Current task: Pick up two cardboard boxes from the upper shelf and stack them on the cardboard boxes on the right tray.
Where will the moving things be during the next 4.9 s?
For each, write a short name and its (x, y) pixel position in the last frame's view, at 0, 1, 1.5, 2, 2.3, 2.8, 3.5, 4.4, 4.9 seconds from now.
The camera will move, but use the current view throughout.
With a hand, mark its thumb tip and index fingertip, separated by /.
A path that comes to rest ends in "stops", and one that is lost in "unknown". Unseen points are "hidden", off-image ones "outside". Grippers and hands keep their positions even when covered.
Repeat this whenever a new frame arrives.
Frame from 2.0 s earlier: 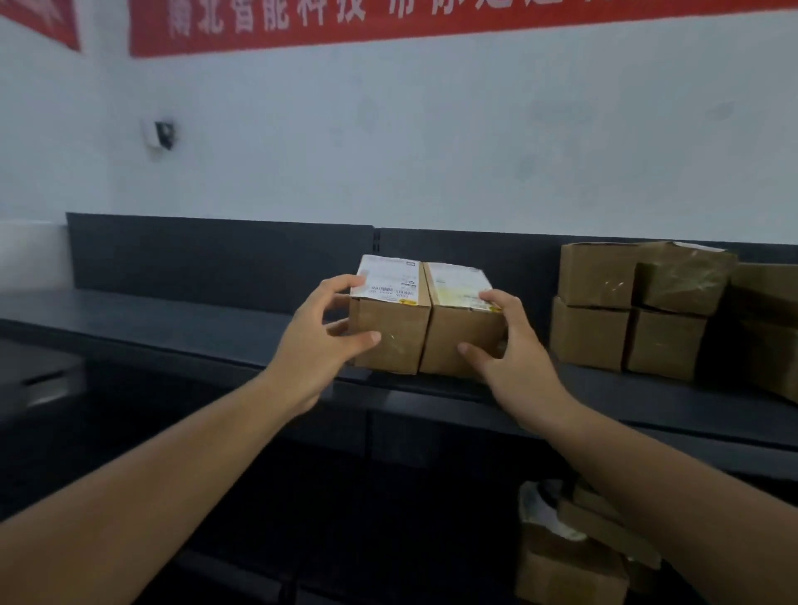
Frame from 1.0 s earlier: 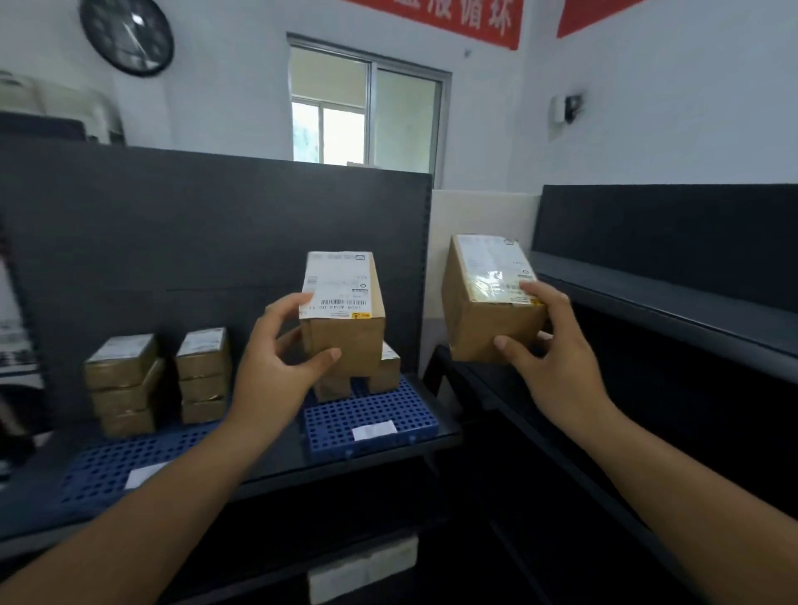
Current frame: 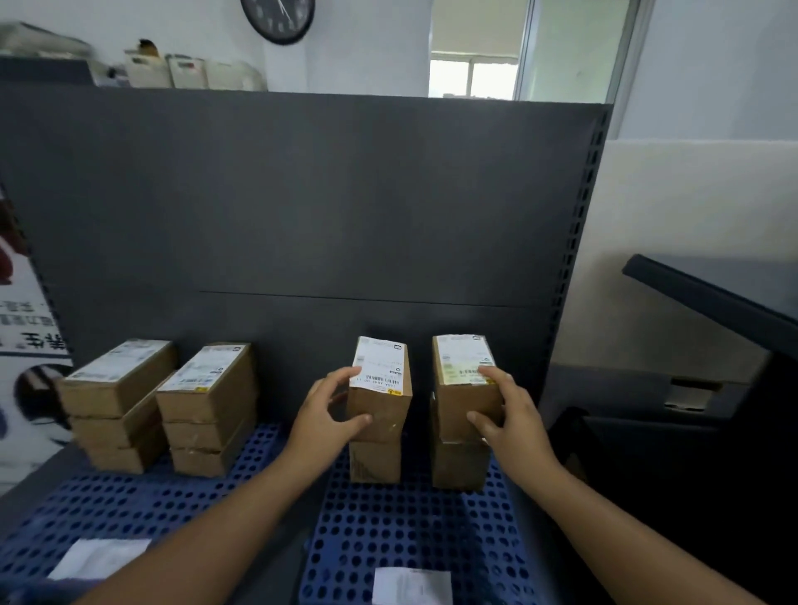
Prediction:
left hand: (370, 419)/(362, 370) (367, 421)/(353, 369) (364, 374)/(353, 327) (684, 537)/(691, 398) unknown
right hand: (470, 410)/(477, 368) (462, 419)/(471, 372) (476, 387)/(494, 339) outside unknown

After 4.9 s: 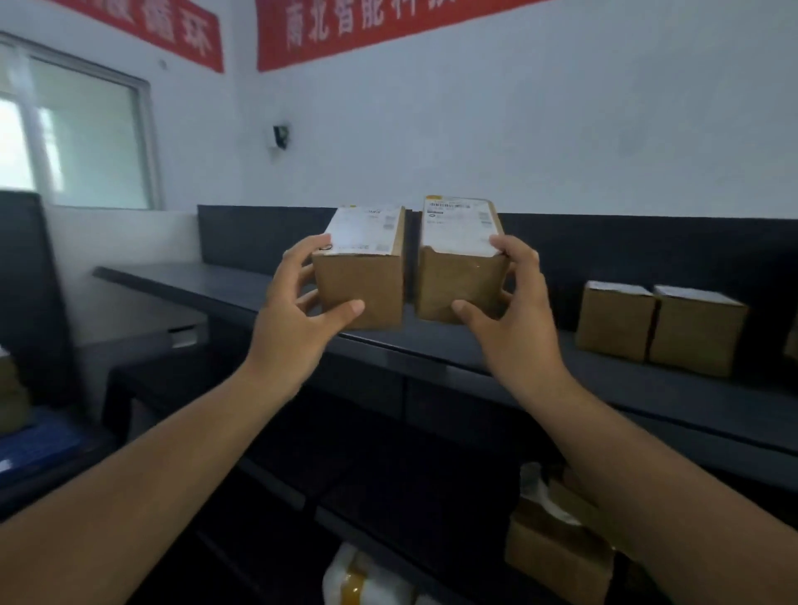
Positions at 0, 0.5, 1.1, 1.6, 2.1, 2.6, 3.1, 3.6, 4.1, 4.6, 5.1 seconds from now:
small cardboard box with white label: (362, 267) outside outside outside outside outside outside stops
small cardboard box with white label: (460, 259) (75, 297) outside outside outside outside outside stops
left hand: (360, 306)/(328, 239) outside outside outside outside outside outside (99, 370)/(103, 320) (347, 437)/(350, 356) (542, 372)/(531, 296) (616, 330)/(592, 272)
right hand: (455, 304)/(488, 239) (80, 342)/(92, 280) outside outside outside outside (8, 396)/(32, 365) (122, 380)/(157, 335) (422, 508)/(496, 432) (698, 402)/(767, 325) (677, 323)/(724, 271)

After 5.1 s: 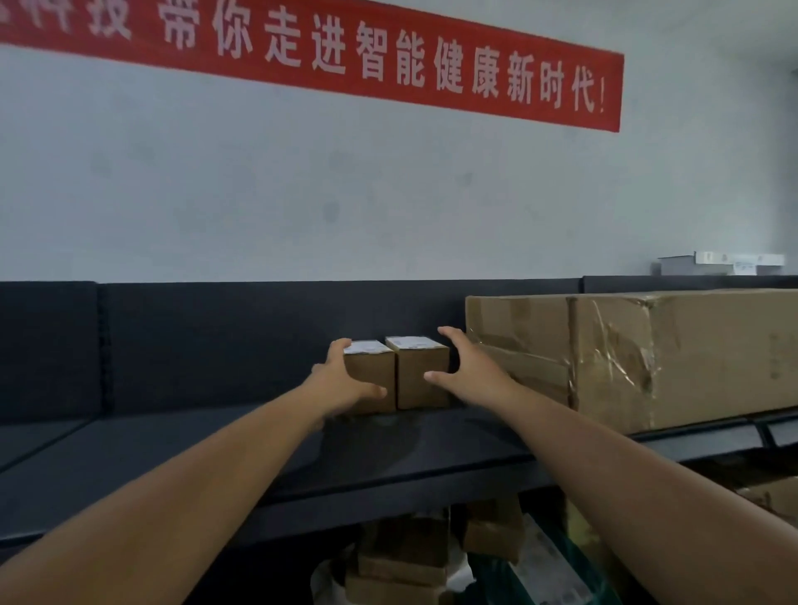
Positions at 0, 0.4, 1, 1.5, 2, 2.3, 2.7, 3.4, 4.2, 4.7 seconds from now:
small cardboard box with white label: (369, 377) (356, 378) (226, 425) hidden hidden hidden hidden hidden hidden hidden
small cardboard box with white label: (421, 372) (416, 370) (374, 386) hidden hidden hidden hidden hidden hidden hidden
left hand: (384, 390)/(350, 337) (363, 384)/(350, 342) (276, 489)/(232, 403) unknown
right hand: (425, 373)/(440, 325) (418, 377)/(426, 335) (379, 439)/(397, 352) unknown

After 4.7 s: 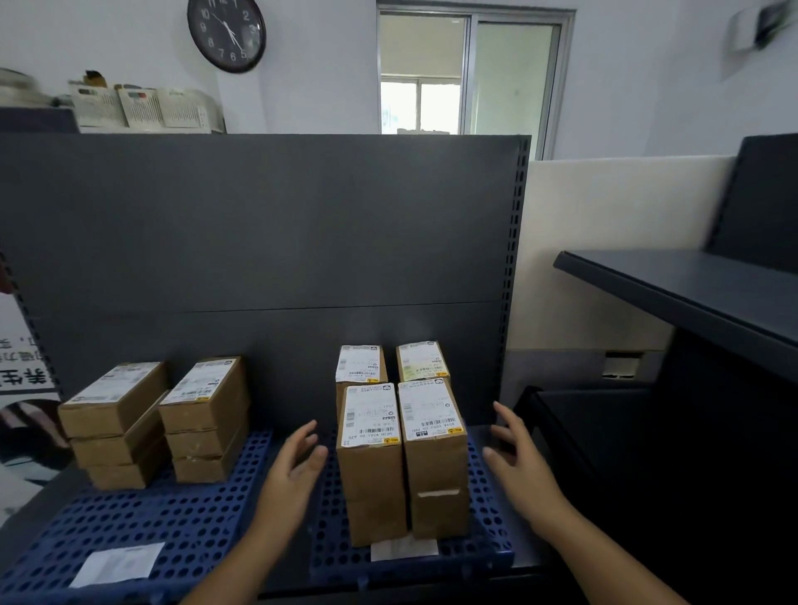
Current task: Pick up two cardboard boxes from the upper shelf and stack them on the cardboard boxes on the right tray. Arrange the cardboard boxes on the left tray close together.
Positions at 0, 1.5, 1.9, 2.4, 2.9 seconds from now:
left hand: (325, 448)/(318, 421) (337, 379)/(334, 365) (290, 403)/(270, 362) (96, 454)/(62, 409) (98, 464)/(70, 413)
right hand: (482, 448)/(493, 402) (456, 358)/(448, 346) (389, 364)/(392, 323) (206, 419)/(223, 352) (192, 451)/(217, 387)

